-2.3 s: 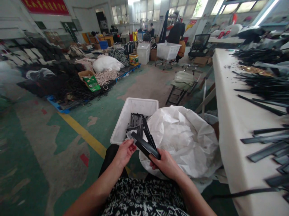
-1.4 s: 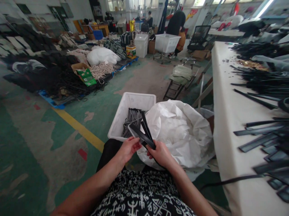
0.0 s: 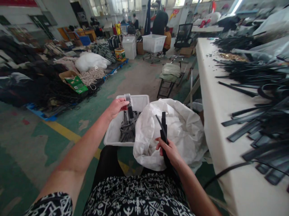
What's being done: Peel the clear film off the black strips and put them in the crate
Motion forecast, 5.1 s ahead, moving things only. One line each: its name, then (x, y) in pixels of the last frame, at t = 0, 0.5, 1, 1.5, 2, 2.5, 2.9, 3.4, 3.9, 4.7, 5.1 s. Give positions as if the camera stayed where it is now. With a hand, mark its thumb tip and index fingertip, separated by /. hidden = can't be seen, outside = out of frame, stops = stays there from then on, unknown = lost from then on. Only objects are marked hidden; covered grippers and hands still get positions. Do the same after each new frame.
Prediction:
bunch of black strips: (164, 138) (177, 137) (175, 138) (157, 138) (148, 135) (146, 133) (146, 133) (161, 125) (160, 122) (144, 147) (138, 158)
clear film sleeve: hidden hidden hidden (139, 140) (138, 170) (133, 166) (136, 149) (139, 149) (137, 157) (96, 143) (101, 139)
left hand: (130, 103)/(129, 104) (150, 139)/(150, 137) (154, 141)/(153, 144) (136, 144)/(136, 144) (141, 153)/(141, 155) (141, 150)/(141, 149) (137, 149)/(139, 151) (129, 162)/(133, 161) (130, 182)/(133, 182) (119, 136)/(117, 138) (115, 133)/(114, 136)
right hand: (159, 139)/(156, 141) (172, 135)/(167, 136) (170, 138)/(165, 139) (152, 145)/(148, 149) (139, 143)/(142, 146) (139, 140)/(142, 142) (140, 141)/(143, 143) (151, 128)/(154, 130) (152, 121)/(154, 123) (141, 148)/(140, 159) (139, 166)/(143, 175)

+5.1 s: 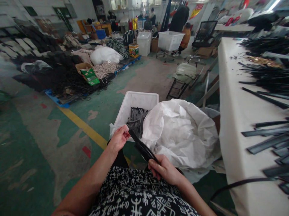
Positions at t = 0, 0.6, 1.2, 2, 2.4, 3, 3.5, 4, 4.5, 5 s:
bunch of black strips: (147, 153) (144, 153) (144, 152) (155, 147) (152, 143) (154, 141) (153, 142) (154, 140) (156, 137) (193, 140)
clear film sleeve: (113, 129) (112, 127) (114, 128) (108, 118) (113, 114) (130, 119) (132, 128) (140, 131) (144, 131) (149, 104)
left hand: (126, 125)/(124, 129) (126, 127)/(125, 128) (127, 129)/(126, 130) (131, 132)/(129, 133) (139, 135)/(137, 135) (139, 133)/(138, 133) (140, 133)/(139, 133) (146, 136)/(144, 135) (150, 136)/(149, 136) (153, 104)/(152, 104)
right hand: (149, 160)/(151, 170) (145, 160)/(149, 167) (144, 158)/(147, 166) (151, 152)/(152, 157) (150, 148)/(150, 153) (151, 146)/(151, 152) (151, 147)/(151, 152) (151, 146)/(151, 151) (152, 141)/(152, 147) (187, 135)/(182, 135)

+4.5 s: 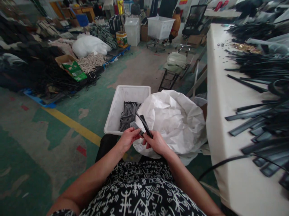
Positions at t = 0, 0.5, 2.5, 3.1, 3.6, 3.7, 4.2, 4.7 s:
bunch of black strips: (147, 130) (182, 129) (152, 132) (148, 140) (144, 132) (143, 132) (146, 139) (139, 141)
clear film sleeve: (134, 125) (138, 97) hidden hidden hidden hidden hidden hidden
clear film sleeve: hidden hidden (122, 150) (122, 129) (133, 132) (133, 134) (123, 128) (124, 129)
left hand: (140, 129)/(140, 129) (142, 96)/(141, 96) (98, 156)/(96, 160) (122, 125)/(121, 126) (134, 134)/(136, 132) (137, 136)/(139, 134) (127, 128)/(126, 131) (129, 130)/(129, 131)
right hand: (143, 134)/(143, 139) (176, 124)/(172, 125) (147, 133)/(145, 134) (143, 143)/(142, 153) (138, 136)/(140, 139) (138, 136)/(140, 139) (142, 142)/(141, 153) (138, 145)/(139, 152)

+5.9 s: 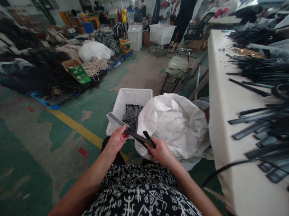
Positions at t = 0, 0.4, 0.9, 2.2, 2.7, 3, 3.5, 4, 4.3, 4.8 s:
bunch of black strips: (145, 142) (145, 139) (144, 137) (144, 150) (143, 140) (148, 140) (174, 130) (180, 134) stops
clear film sleeve: (115, 120) (120, 120) (128, 127) (135, 137) (132, 134) (129, 130) (135, 121) (137, 113) hidden hidden
left hand: (127, 127)/(127, 129) (132, 130)/(131, 130) (134, 130)/(133, 130) (138, 141)/(137, 142) (137, 138)/(135, 139) (134, 133)/(132, 134) (138, 117)/(135, 120) (139, 118)/(136, 118) (158, 135)/(158, 133) (156, 133)/(155, 137)
right hand: (145, 143)/(147, 148) (144, 142)/(146, 146) (143, 141)/(145, 145) (146, 151)/(147, 152) (143, 144)/(145, 148) (147, 144)/(150, 149) (168, 130)/(165, 133) (175, 133)/(172, 134) stops

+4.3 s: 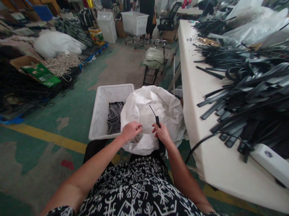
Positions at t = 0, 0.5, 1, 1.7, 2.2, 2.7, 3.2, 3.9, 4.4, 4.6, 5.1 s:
bunch of black strips: (158, 124) (158, 124) (144, 132) (135, 126) (133, 126) (131, 125) (140, 125) (131, 131) (127, 133) (123, 134) (128, 126)
clear film sleeve: hidden hidden (126, 134) (119, 151) (120, 146) (122, 147) (32, 142) (102, 126) (111, 137) (117, 149) (114, 149)
left hand: (140, 129)/(141, 127) (138, 128)/(137, 132) (119, 140)/(119, 140) (110, 164)/(117, 155) (119, 155)/(119, 146) (121, 158)/(121, 162) outside (102, 130)/(102, 129) (112, 142)/(112, 143) (115, 151)/(117, 153) (111, 154)/(112, 156)
right hand: (154, 124)/(152, 126) (155, 124)/(152, 127) (137, 136)/(135, 142) (125, 134)/(128, 138) (123, 134)/(126, 138) (123, 132)/(125, 136) (136, 124)/(132, 130) (128, 134)/(127, 143) (124, 136)/(122, 145) (120, 135)/(123, 147) (120, 130)/(122, 137)

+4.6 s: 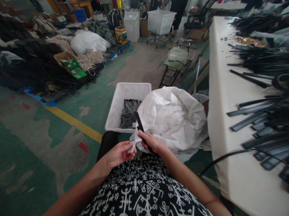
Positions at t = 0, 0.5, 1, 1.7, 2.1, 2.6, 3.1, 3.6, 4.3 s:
bunch of black strips: (141, 130) (147, 123) (138, 129) (141, 124) (140, 124) (143, 116) (138, 125) (133, 135) (133, 131)
clear film sleeve: (134, 143) (131, 142) (134, 147) (131, 134) (131, 133) (135, 136) (122, 126) (125, 130) (128, 135)
left hand: (133, 144)/(133, 146) (127, 146)/(127, 148) (133, 154)/(132, 159) (132, 140)/(131, 134) unknown
right hand: (138, 131)/(140, 143) (139, 126)/(139, 132) (131, 135)/(135, 137) (133, 130)/(135, 131) (133, 130)/(134, 132) (134, 121)/(136, 123) (131, 133)/(133, 134) (129, 146)/(128, 143) (128, 151)/(126, 135)

